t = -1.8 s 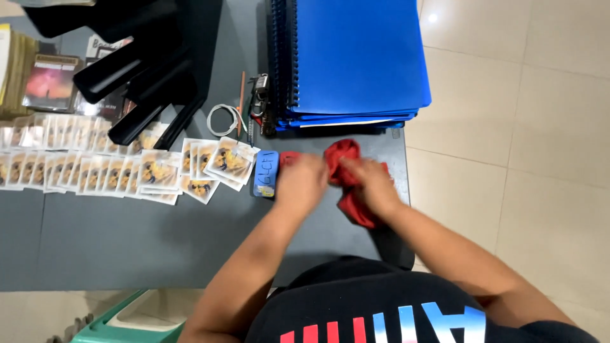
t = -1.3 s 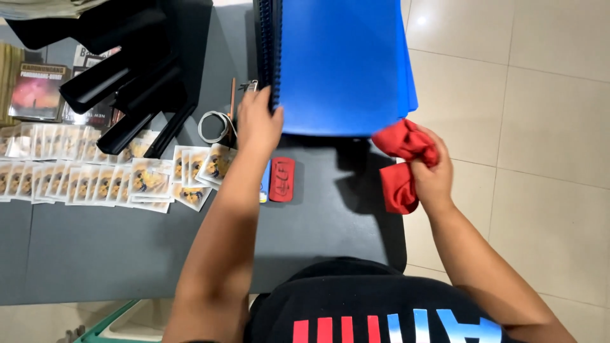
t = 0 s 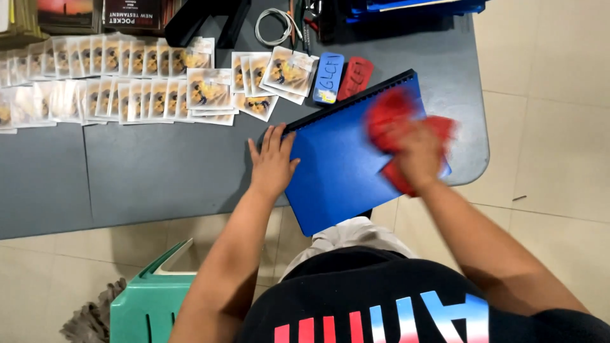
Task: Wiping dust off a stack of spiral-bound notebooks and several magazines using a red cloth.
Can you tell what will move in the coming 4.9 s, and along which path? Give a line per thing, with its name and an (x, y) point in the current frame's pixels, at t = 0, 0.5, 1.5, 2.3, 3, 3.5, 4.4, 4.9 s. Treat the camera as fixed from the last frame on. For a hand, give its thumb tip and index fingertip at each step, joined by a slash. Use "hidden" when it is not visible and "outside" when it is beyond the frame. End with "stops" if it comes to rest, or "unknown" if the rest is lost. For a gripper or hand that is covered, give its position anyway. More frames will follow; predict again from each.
red cloth: (405, 135) (471, 135) (434, 107) (495, 171) (517, 90) (557, 56) (457, 148) (531, 167)
blue spiral notebook: (357, 154) (446, 102) (349, 127) (439, 110) (432, 70) stops
blue spiral notebook: outside outside outside outside outside (418, 57) (389, 152) (528, 135)
left hand: (297, 161)/(291, 134) (302, 158)/(314, 137) (306, 192)/(321, 171) (390, 169)/(370, 160) (399, 32)/outside (345, 127)/(377, 110) (344, 139)/(345, 115) (394, 171)/(415, 149)
right hand: (406, 150)/(390, 134) (481, 146)/(497, 108) (438, 121)/(424, 99) (494, 162)/(491, 125) (520, 73)/(501, 43) (570, 54)/(601, 9) (434, 143)/(442, 119) (549, 157)/(563, 148)

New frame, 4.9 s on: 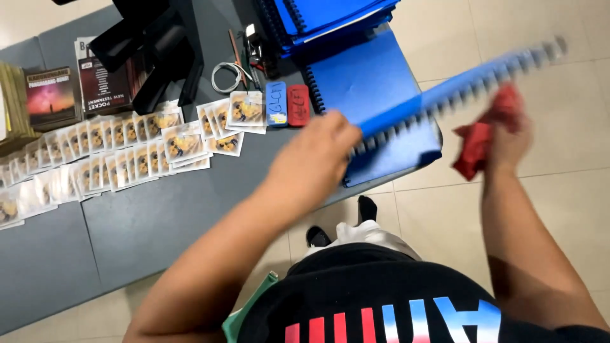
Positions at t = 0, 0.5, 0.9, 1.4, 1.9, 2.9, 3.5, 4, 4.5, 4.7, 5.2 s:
red cloth: (486, 131) (345, 153) (452, 111) (520, 119) (446, 104) (399, 31) (456, 83) (320, 162) (416, 120) (478, 107) (319, 153)
blue spiral notebook: (438, 103) (374, 144) (375, 141) (448, 45) (376, 111) (353, 64) stops
blue spiral notebook: (335, 11) (335, 11) (335, 11) (335, 11) (335, 11) outside (326, 96) (360, 157) (366, 145) (370, 116) (354, 128)
left hand: (343, 164)/(354, 141) (345, 202)/(347, 191) (344, 194)/(358, 174) (373, 147)/(347, 124) (339, 156)/(316, 144) (297, 9)/(278, 11) (266, 149)/(259, 135) (273, 161)/(276, 157) (313, 152)/(314, 145) (294, 153)/(327, 124) (320, 199)/(332, 193)
right hand: (498, 118)/(506, 107) (341, 168)/(321, 154) (456, 91)/(447, 75) (461, 87)/(448, 63) (447, 88)/(431, 69) outside (457, 66)/(436, 60) (333, 185)/(304, 175) (423, 118)/(411, 101) (497, 96)/(499, 79) (325, 165)/(298, 162)

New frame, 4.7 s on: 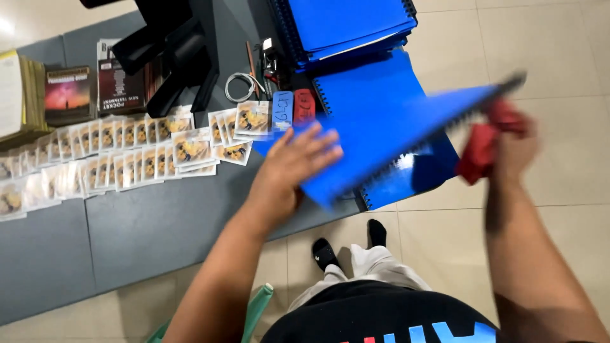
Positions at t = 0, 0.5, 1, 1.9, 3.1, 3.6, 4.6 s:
red cloth: (488, 138) (326, 172) (450, 88) (462, 115) (434, 117) (431, 131) (391, 140)
blue spiral notebook: (381, 143) (364, 147) (366, 144) (438, 120) (421, 110) (420, 117) (499, 144)
blue spiral notebook: (348, 21) (348, 21) (348, 21) (348, 21) (348, 21) (348, 21) outside
left hand: (303, 174)/(338, 149) (323, 218)/(336, 212) (322, 195)/(343, 182) (372, 185)/(356, 175) (346, 151)/(332, 157) (346, 163)/(324, 170) (311, 43)/(285, 40)
right hand: (508, 129)/(511, 113) (331, 185)/(305, 179) (460, 88)/(462, 52) (456, 95)/(436, 102) (427, 92)/(411, 94) (424, 115)/(416, 111) (387, 147)/(369, 124)

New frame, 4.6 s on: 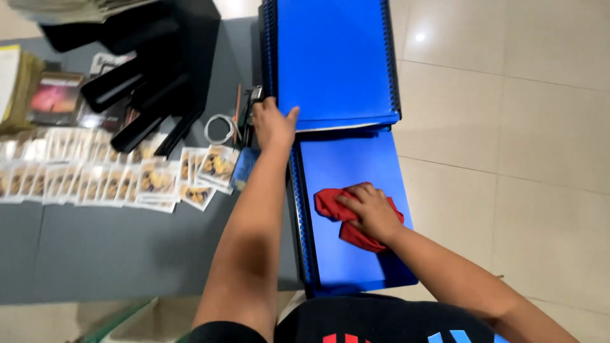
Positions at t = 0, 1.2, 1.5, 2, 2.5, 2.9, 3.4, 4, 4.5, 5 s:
red cloth: (355, 217) (416, 229) (443, 217) (433, 192) (351, 212) (396, 170) (485, 142) (416, 176) (478, 247) (426, 190)
blue spiral notebook: (334, 57) (366, 232) (403, 225) (380, 191) (362, 215) (366, 212) (385, 249) (354, 218) (417, 191) (365, 207)
left hand: (295, 103)/(270, 94) (353, 192)/(379, 170) (391, 208)/(434, 189) (331, 228)/(327, 210) (323, 235)/(313, 215) (329, 233)/(315, 215) (340, 270)/(350, 257) (329, 264)/(346, 247) (336, 238)/(325, 196) (316, 218)/(301, 198)
right hand: (350, 223)/(337, 195) (420, 210)/(415, 156) (456, 195)/(446, 168) (440, 169)/(441, 151) (355, 237)/(335, 213) (407, 168)/(398, 152) (497, 141)/(509, 121) (417, 176)/(403, 165) (428, 208)/(419, 186) (429, 189)/(428, 168)

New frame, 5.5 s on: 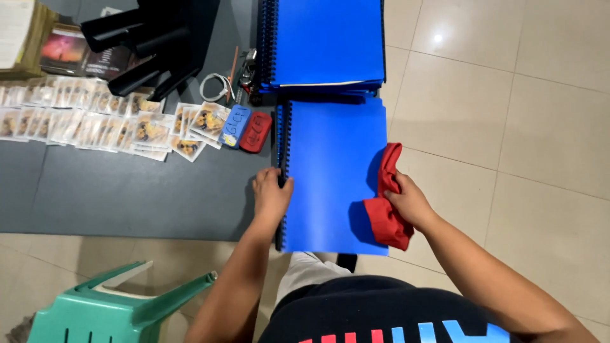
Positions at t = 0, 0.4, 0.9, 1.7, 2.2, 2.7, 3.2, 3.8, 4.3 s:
red cloth: (388, 200) (387, 195) (363, 127) (447, 143) (324, 207) (333, 137) outside (339, 179) (349, 97)
blue spiral notebook: (327, 40) (327, 40) (327, 40) (337, 137) (348, 186) (341, 189) (320, 164) (329, 179) (343, 175)
left hand: (288, 179)/(277, 172) (286, 180)/(275, 173) (306, 105)/(301, 69) (310, 214)/(317, 192) (320, 255)/(323, 237) (322, 244)/(320, 220) (305, 248)/(305, 249) (336, 237)/(316, 253) (348, 146)/(326, 148)
right hand: (384, 192)/(384, 176) (390, 183)/(393, 159) (382, 121)/(378, 103) (464, 144)/(470, 124) (332, 218)/(306, 217) (340, 140)/(314, 133) outside (358, 183)/(333, 199) (356, 83)/(329, 90)

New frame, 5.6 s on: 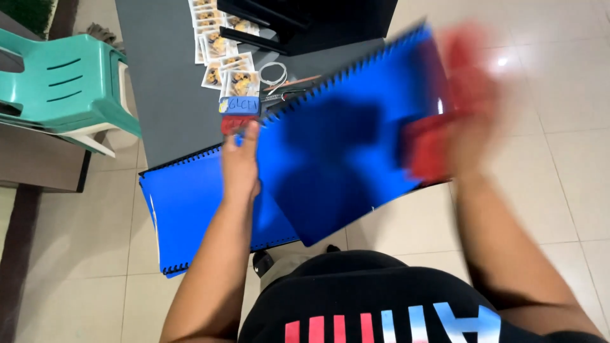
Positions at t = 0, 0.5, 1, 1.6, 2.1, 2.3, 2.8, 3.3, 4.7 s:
red cloth: (453, 105) (402, 125) (303, 165) (251, 190) (250, 186) (281, 164) (429, 116) (475, 89) (317, 169)
blue spiral notebook: (348, 138) (360, 180) (234, 197) (215, 208) (209, 210) (207, 202) (207, 202) (207, 202) hidden
blue spiral notebook: hidden (322, 133) (322, 133) (322, 133) (322, 133) (322, 133) (349, 125) (356, 107) (210, 184)
left hand: (252, 125)/(248, 123) (278, 149)/(279, 149) (145, 160)/(152, 161) (153, 169)/(148, 165) (155, 167)/(138, 159) (231, 168)/(227, 154) (321, 215)/(325, 176) (316, 165)/(323, 142) (150, 170)/(154, 159)
right hand: (488, 103)/(472, 78) (392, 136)/(393, 101) (294, 153)/(312, 126) (265, 206)/(247, 175) (261, 193)/(240, 169) (294, 171)/(274, 143) (437, 122)/(429, 95) (479, 74)/(500, 57) (310, 161)/(323, 127)

